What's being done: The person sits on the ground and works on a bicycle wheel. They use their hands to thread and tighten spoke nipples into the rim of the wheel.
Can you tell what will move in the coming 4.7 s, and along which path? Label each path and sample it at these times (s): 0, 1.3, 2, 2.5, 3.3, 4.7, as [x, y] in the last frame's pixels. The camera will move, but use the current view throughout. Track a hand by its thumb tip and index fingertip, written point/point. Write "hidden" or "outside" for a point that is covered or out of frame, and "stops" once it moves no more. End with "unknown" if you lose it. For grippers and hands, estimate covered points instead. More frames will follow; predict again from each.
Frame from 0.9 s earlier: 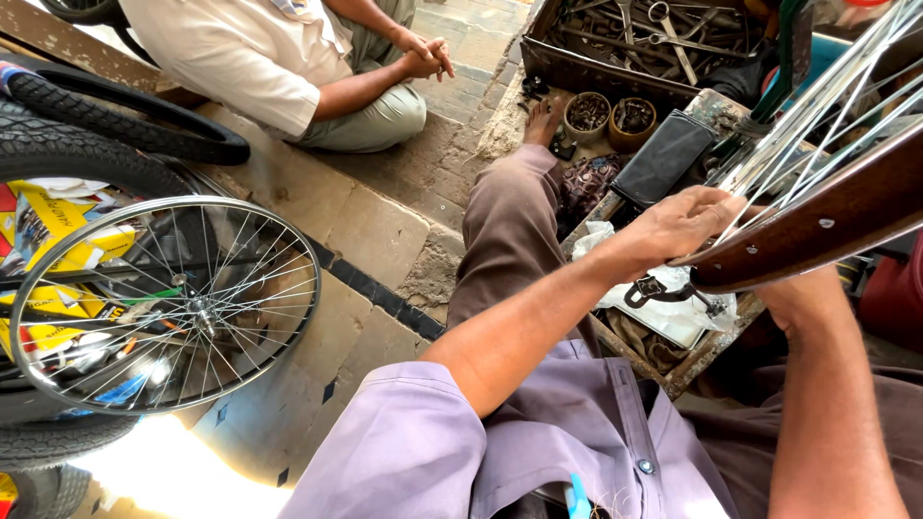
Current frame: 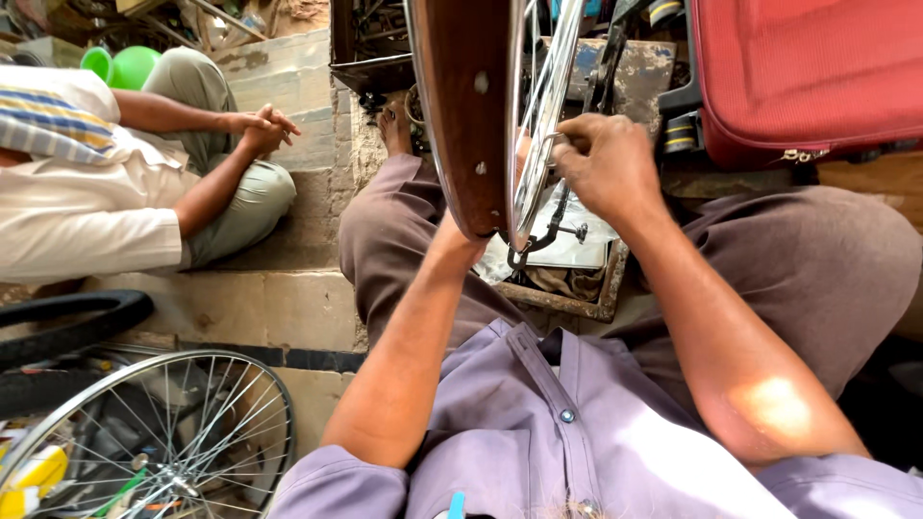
bicycle wheel with rusty brown rim: [493, 101] [467, 121] [463, 127] [454, 123] [453, 112] [601, 53]
left hand: [502, 181]/[506, 157] [518, 156]/[524, 154] [512, 152]/[516, 152] [513, 152]/[516, 150] [529, 147]/[549, 144] [523, 148]/[531, 145]
right hand: [562, 150]/[560, 130] [534, 175]/[538, 172] [530, 172]/[530, 168] [533, 174]/[532, 152] [534, 177]/[548, 155] [546, 186]/[549, 173]

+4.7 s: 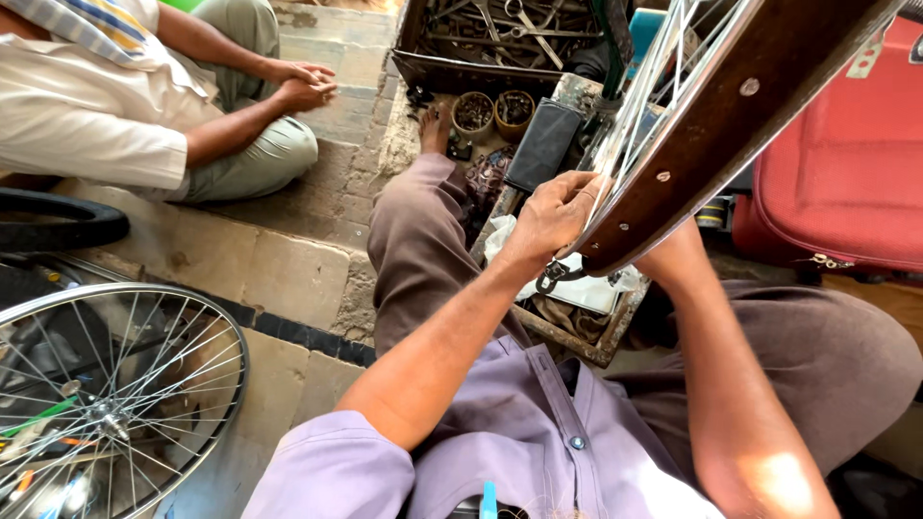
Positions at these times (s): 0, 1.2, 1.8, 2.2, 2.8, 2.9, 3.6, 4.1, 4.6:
bicycle wheel with rusty brown rim: [699, 115] [694, 133] [660, 163] [652, 161] [662, 155] [656, 159] [608, 159] [591, 165] [581, 162]
left hand: [600, 179]/[603, 179] [602, 164]/[585, 152] [611, 183]/[602, 173] [614, 200]/[601, 168] [592, 189]/[578, 182] [594, 191]/[578, 178] [587, 203]/[580, 198] [579, 205]/[578, 191] [583, 200]/[578, 173]
right hand: [606, 221]/[611, 210] [630, 186]/[637, 178] [614, 214]/[617, 197] [625, 199]/[634, 189] [594, 221]/[595, 201] [594, 223]/[596, 201] [600, 216]/[599, 213] [597, 216]/[592, 207] [613, 200]/[606, 185]

